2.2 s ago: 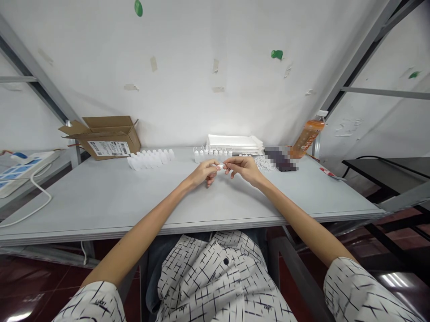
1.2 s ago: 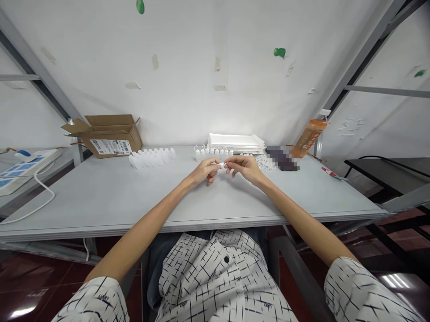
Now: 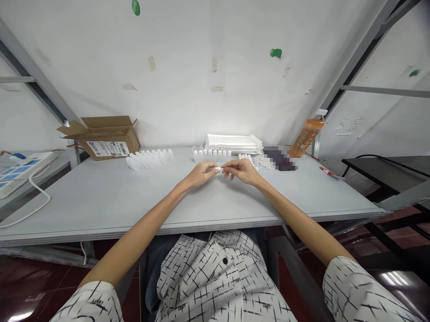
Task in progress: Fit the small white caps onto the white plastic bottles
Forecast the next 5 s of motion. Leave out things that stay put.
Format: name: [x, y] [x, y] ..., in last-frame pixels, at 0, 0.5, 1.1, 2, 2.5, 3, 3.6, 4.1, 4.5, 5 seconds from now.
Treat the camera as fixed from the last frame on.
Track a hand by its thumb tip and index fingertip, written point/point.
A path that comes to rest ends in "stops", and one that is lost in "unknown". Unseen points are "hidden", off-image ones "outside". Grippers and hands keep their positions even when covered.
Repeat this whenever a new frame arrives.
small white plastic bottle: [214, 169] [215, 171] [215, 168] [188, 148] [186, 152] [168, 145] [171, 144] [191, 156] stops
small white cap: [220, 169] [221, 170] [220, 168] [189, 143] [188, 149] [170, 142] [172, 140] [192, 154] stops
small white capped bottle: [196, 157] [196, 157] [196, 157] [196, 157] [191, 159] [187, 162] [189, 166] [243, 146] [238, 153] [236, 156]
left hand: [221, 169]/[221, 173] [222, 171]/[224, 174] [222, 169]/[224, 172] [193, 147]/[193, 145] [190, 154]/[189, 150] [175, 146]/[172, 144] [177, 145]/[174, 144] [196, 159]/[193, 156] [196, 160]/[192, 158] [196, 161]/[190, 162]
right hand: [224, 169]/[220, 171] [225, 171]/[220, 172] [225, 166]/[225, 170] [228, 160]/[226, 169] [225, 164]/[228, 175] [193, 165]/[197, 166] [189, 171]/[193, 172] [239, 148]/[245, 151] [236, 154]/[241, 156] [235, 157]/[240, 160]

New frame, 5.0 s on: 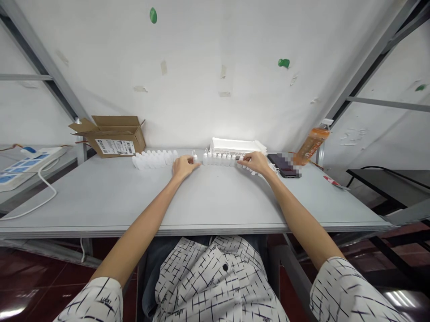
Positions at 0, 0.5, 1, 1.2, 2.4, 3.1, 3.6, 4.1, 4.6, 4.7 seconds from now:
small white plastic bottle: [175, 156] [175, 156] [175, 156] [175, 156] hidden hidden [178, 145] [173, 147] stops
left hand: [200, 163]/[194, 164] [198, 164]/[197, 163] [203, 164]/[200, 166] [202, 164]/[199, 167] [199, 164]/[194, 160] [177, 153]/[178, 153] [174, 139]/[173, 144] [166, 138]/[167, 144] [164, 137]/[168, 143] [163, 137]/[168, 144]
right hand: [239, 161]/[244, 165] [237, 161]/[241, 165] [234, 162]/[241, 166] [234, 162]/[241, 167] [237, 161]/[241, 166] [238, 160]/[243, 166] [259, 145]/[259, 155] [266, 163]/[265, 164] [265, 168]/[261, 167] [265, 167]/[262, 167]

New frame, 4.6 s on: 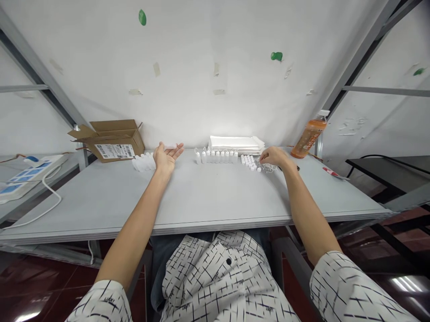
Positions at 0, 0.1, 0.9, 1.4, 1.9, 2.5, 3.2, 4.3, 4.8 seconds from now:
small white plastic bottle: [172, 149] [172, 150] [180, 155] [187, 158] [191, 160] [213, 171] [215, 172] [215, 169] [214, 169]
small translucent dropper tip: hidden hidden [265, 148] [265, 143] [255, 140] [220, 166] stops
left hand: [162, 138]/[167, 144] [161, 139]/[166, 145] [188, 139]/[180, 149] [194, 145]/[195, 152] [196, 151]/[200, 155] [218, 172]/[221, 172] [219, 177]/[222, 176] [220, 167]/[220, 170] [221, 169]/[218, 173]
right hand: [264, 163]/[260, 163] [264, 162]/[260, 163] [265, 150]/[265, 151] [269, 138]/[269, 140] [252, 138]/[256, 145] [222, 168]/[223, 164] [221, 169]/[220, 170] [220, 172]/[216, 172] [219, 168]/[216, 169]

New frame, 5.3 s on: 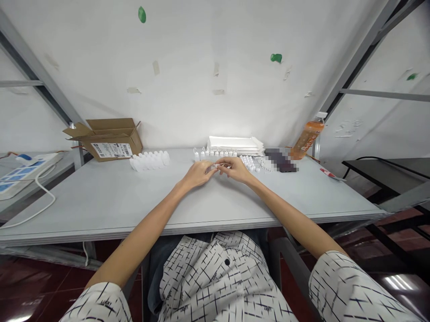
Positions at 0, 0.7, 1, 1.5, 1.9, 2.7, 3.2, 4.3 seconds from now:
left hand: [217, 169]/[216, 170] [217, 168]/[214, 166] [214, 168]/[212, 167] [214, 168]/[214, 167] [217, 167]/[217, 165] [212, 169]/[217, 165] [217, 171]/[217, 170] [216, 166]/[218, 161]

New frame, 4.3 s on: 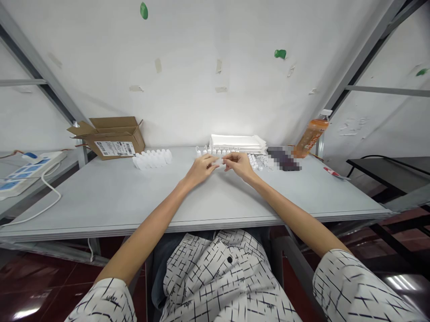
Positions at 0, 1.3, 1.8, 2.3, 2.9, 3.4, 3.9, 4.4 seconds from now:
small translucent dropper tip: [223, 161] [222, 163] [222, 161] [220, 159] [215, 160] [214, 164] [216, 167] hidden
small white cap: hidden hidden hidden hidden [260, 169] [261, 168] [249, 168] [222, 168]
left hand: [219, 164]/[220, 159] [219, 166]/[218, 160] [224, 164]/[223, 166] [222, 161]/[221, 159] [215, 164]/[216, 159] [210, 154]/[212, 160] [213, 159]/[212, 167] [218, 163]/[217, 169]
right hand: [223, 161]/[222, 161] [221, 162]/[223, 162] [222, 158]/[222, 163] [232, 148]/[232, 149] [253, 150]/[257, 154] [259, 166]/[265, 166] [248, 166]/[257, 168] [224, 168]/[227, 171]

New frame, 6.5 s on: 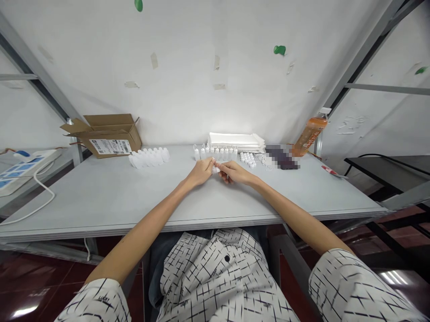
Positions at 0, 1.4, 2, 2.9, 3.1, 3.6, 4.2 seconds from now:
right hand: [215, 163]/[222, 177] [215, 168]/[218, 174] [215, 166]/[220, 175] [214, 170]/[216, 174] [214, 172]/[216, 174] [214, 172]/[216, 170] [215, 165]/[219, 173]

